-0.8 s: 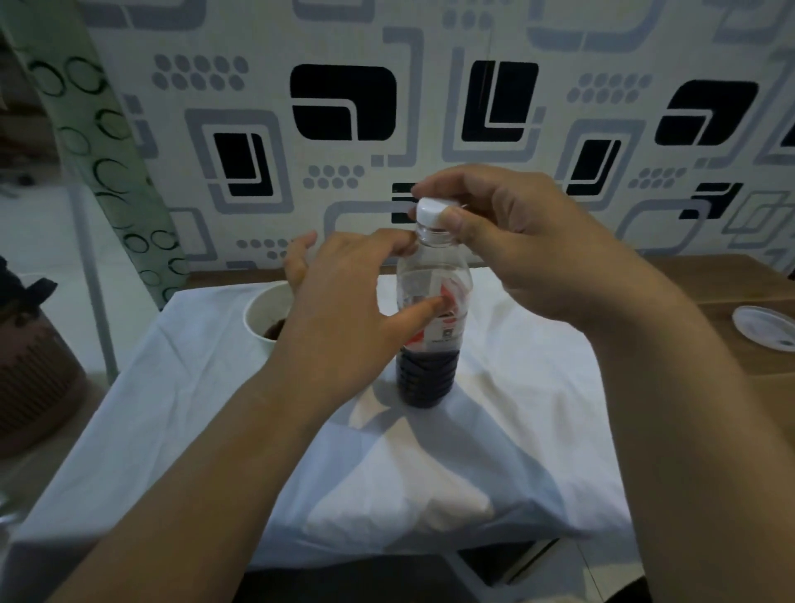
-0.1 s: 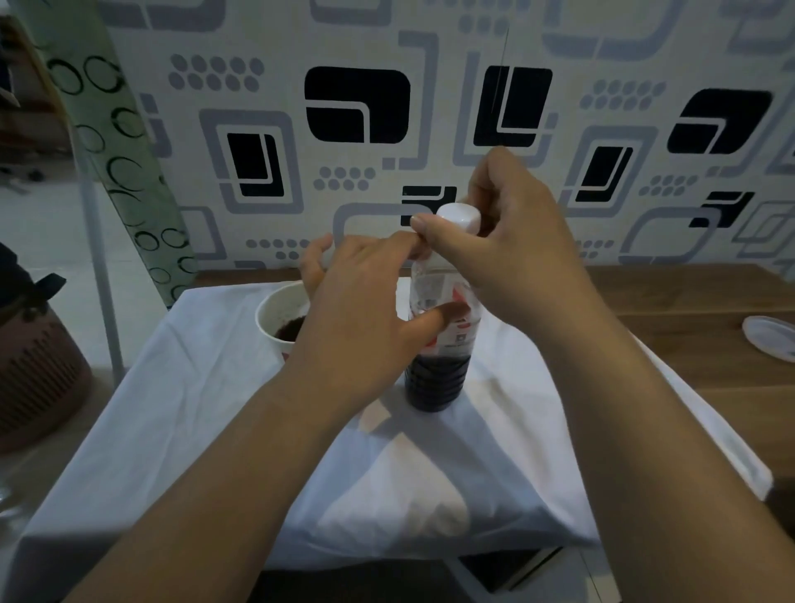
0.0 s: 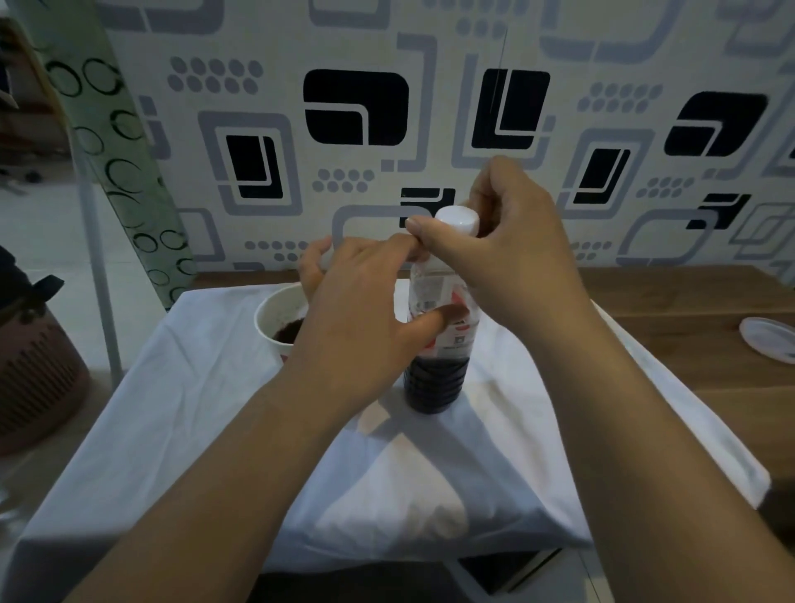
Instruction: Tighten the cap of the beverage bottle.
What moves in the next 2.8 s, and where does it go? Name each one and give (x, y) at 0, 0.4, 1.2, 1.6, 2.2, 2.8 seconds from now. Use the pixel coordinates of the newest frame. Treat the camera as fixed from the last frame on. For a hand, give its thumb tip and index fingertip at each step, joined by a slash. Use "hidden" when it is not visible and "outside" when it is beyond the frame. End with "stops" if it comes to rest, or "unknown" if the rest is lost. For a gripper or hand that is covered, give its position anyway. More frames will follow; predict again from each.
right hand: (407, 221)/(474, 219) (446, 215)/(435, 208) (413, 225)/(452, 217) (439, 222)/(434, 214) (422, 224)/(438, 213) (419, 226)/(440, 216)

